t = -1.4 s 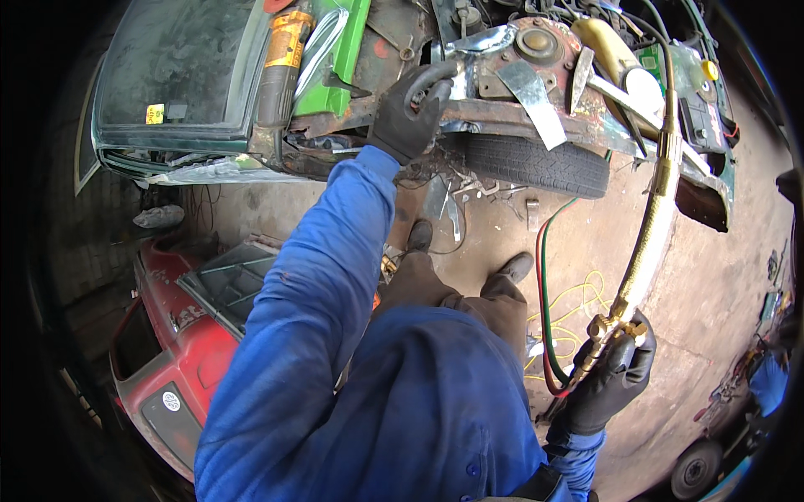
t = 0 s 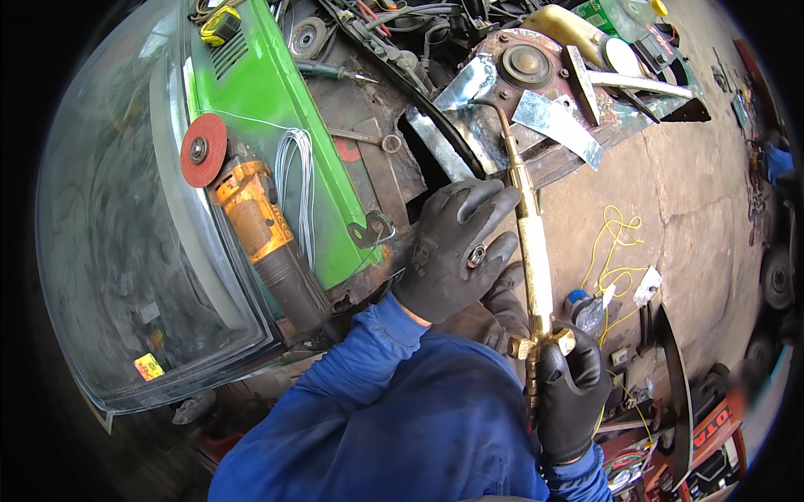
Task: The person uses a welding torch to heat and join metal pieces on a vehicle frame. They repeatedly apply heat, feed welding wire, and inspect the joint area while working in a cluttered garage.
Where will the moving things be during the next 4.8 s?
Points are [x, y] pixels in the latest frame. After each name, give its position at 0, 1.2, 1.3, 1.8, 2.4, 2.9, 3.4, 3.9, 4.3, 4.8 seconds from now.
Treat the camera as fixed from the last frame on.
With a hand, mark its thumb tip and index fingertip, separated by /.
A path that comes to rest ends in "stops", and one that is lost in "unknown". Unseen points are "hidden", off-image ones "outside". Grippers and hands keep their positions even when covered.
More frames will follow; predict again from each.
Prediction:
brass welding torch: [531, 238] [516, 240] [514, 240] [513, 234] stops
left hand: [502, 239]/[512, 191] [503, 239]/[502, 193] [502, 240]/[501, 194] [499, 237]/[500, 192] stops
right hand: [548, 352]/[553, 332] [529, 362]/[535, 341] [526, 362]/[532, 342] [522, 360]/[532, 331] [518, 361]/[529, 338] [524, 360]/[530, 334] [520, 360]/[529, 337] stops

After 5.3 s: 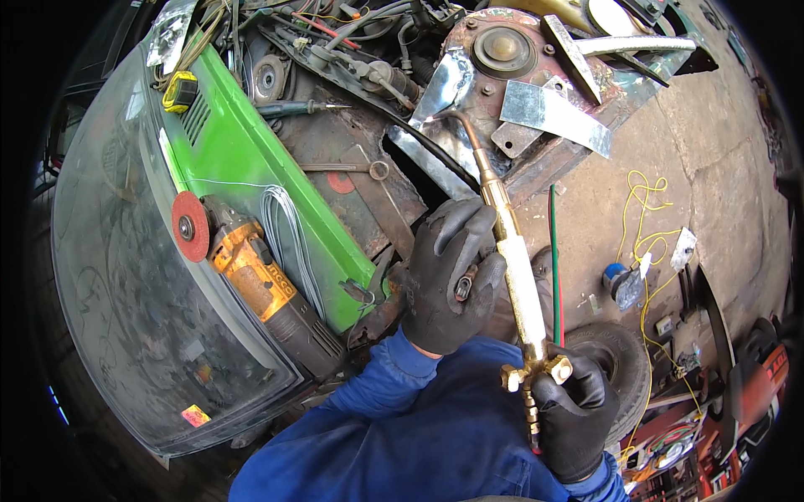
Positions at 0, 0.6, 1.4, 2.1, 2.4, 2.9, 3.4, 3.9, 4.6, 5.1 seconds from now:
brass welding torch: [514, 248] [510, 250] [507, 251] [504, 251] [502, 251] [502, 251] [499, 251] [494, 251] [496, 251] [580, 224]
small orange lighter: [464, 287] [460, 288] [458, 290] [454, 291] stops
left hand: [500, 257]/[488, 208] [500, 259]/[486, 209] [498, 260]/[482, 211] [492, 263]/[480, 210] [491, 261]/[480, 211] [488, 260]/[480, 214] [487, 260]/[477, 214] stops
right hand: [536, 381]/[545, 354] [539, 380]/[544, 352] [534, 382]/[545, 355] [538, 381]/[544, 353] [532, 382]/[543, 364] [537, 381]/[540, 356] [536, 384]/[543, 363] [529, 392]/[539, 370] [536, 384]/[540, 359] [593, 407]/[612, 371]

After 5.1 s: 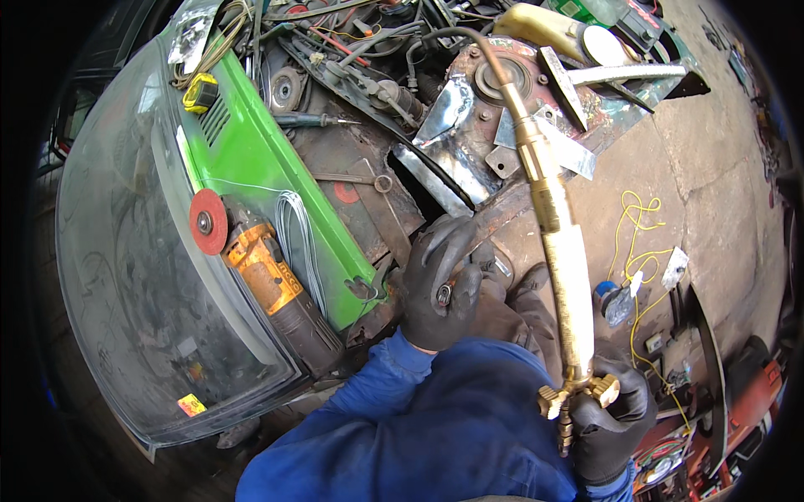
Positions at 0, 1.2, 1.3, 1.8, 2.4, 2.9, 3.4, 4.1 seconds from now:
brass welding torch: [563, 238] hidden hidden outside outside outside stops
small orange lighter: [443, 295] hidden hidden [413, 244] [545, 276] [537, 261] [519, 244] [485, 213]
left hand: [476, 267]/[466, 225] [386, 216]/[376, 203] [392, 216]/[381, 203] [408, 220]/[390, 205] [540, 239]/[524, 226] [545, 230]/[540, 228] [482, 278]/[491, 271] [523, 230]/[435, 212]
right hand: [572, 405]/[590, 372] [794, 223]/[786, 192] unknown

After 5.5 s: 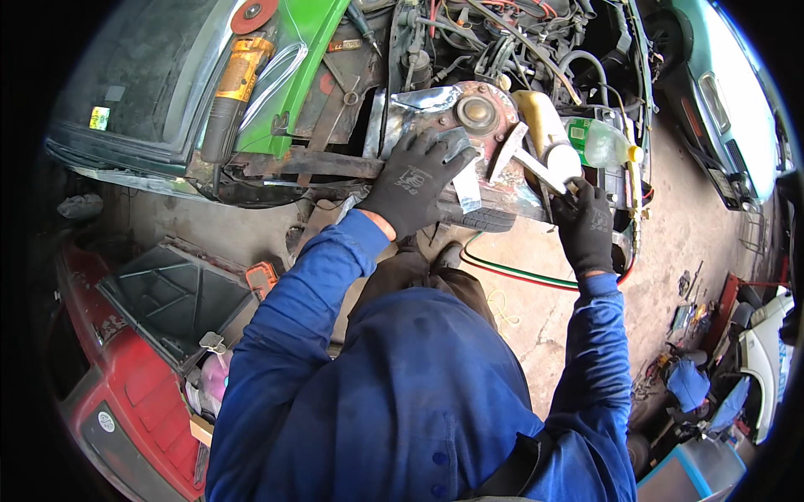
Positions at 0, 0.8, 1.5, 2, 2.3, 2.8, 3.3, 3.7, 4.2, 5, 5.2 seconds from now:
metal-handled hammer: [534, 167] [584, 197] [525, 289] [451, 247] hidden hidden hidden hidden hidden [490, 293] [513, 301]
steel block with holes: [441, 153] [441, 153] [441, 153] [453, 158] hidden hidden hidden hidden hidden [437, 109] [425, 141]
shiny sheet metal strip: [464, 169] [448, 65] outside outside outside outside outside outside hidden hidden hidden
left hand: [456, 204]/[470, 152] [427, 73]/[431, 56] [430, 15]/outside [476, 171]/[471, 147] [480, 181]/[475, 159] [481, 181]/[477, 166] [483, 187]/[479, 166] [480, 187]/[478, 165] [479, 185]/[477, 166] [427, 86]/[433, 92] [376, 107]/[423, 96]
right hand: [560, 201]/[573, 183] [582, 243]/[586, 240] [527, 321]/[526, 318] [455, 272]/[448, 266] [419, 238]/[414, 251] [400, 236]/[408, 216] [400, 241]/[405, 226] [398, 238]/[408, 219] [397, 241]/[408, 222] [492, 335]/[494, 335] [515, 345]/[516, 344]

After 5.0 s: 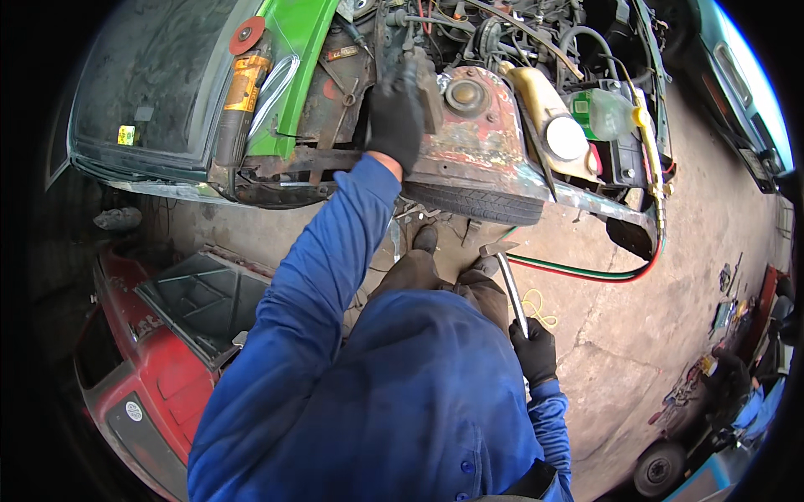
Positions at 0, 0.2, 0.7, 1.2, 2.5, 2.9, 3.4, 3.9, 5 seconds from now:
metal-handled hammer: [510, 282] [534, 289] [532, 220] [524, 196] [446, 88] [445, 90] [445, 91] [432, 98] [448, 81]
steel block with holes: [427, 94] [410, 123] [468, 243] [459, 246] hidden hidden hidden hidden hidden
left hand: [410, 73]/[422, 78] [355, 96]/[398, 80] [428, 208]/[458, 210] [431, 226]/[455, 226] [405, 167]/[426, 147] unknown
right hand: [512, 327]/[515, 327] [536, 337]/[538, 337] [502, 287]/[496, 285] [492, 260]/[496, 261] [503, 136]/[484, 117] [501, 140]/[467, 103] [505, 141]/[470, 105] [487, 139]/[461, 108] [500, 129]/[468, 91]

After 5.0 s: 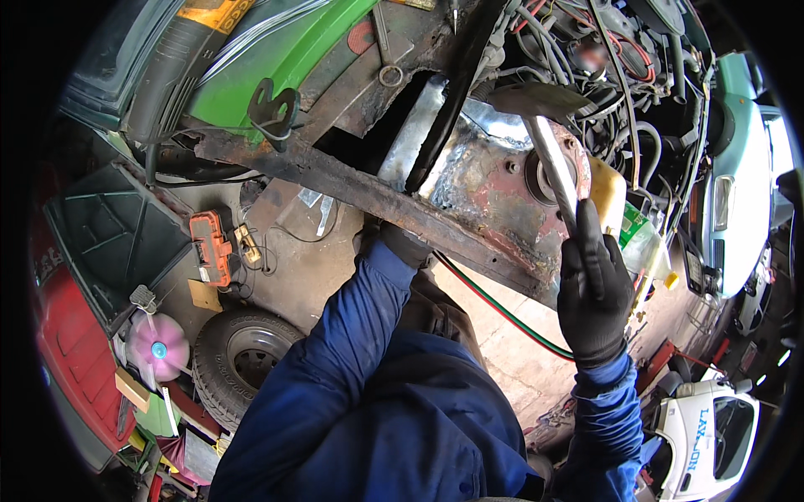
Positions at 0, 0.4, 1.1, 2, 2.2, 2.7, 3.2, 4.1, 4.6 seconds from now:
metal-handled hammer: [550, 153] [540, 152] [523, 152] [532, 131] [515, 143] [551, 265] [554, 278] [596, 228] [594, 240]
steel block with holes: hidden hidden hidden hidden hidden [401, 232] [408, 322] [519, 230] [526, 236]
left hand: [394, 177]/[430, 157] [403, 175]/[437, 156] [398, 174]/[427, 154] [405, 166]/[433, 149] [404, 166]/[432, 151] [388, 201]/[414, 191] [407, 336]/[413, 294] [513, 242]/[535, 200] [494, 268]/[518, 222]
right hand: [571, 249]/[577, 198] [564, 251]/[571, 200] [558, 245]/[558, 197] [547, 236]/[560, 177] [545, 238]/[551, 181] [556, 325]/[576, 290] [553, 320]/[573, 296] [576, 274]/[594, 254] [623, 313]/[659, 305]

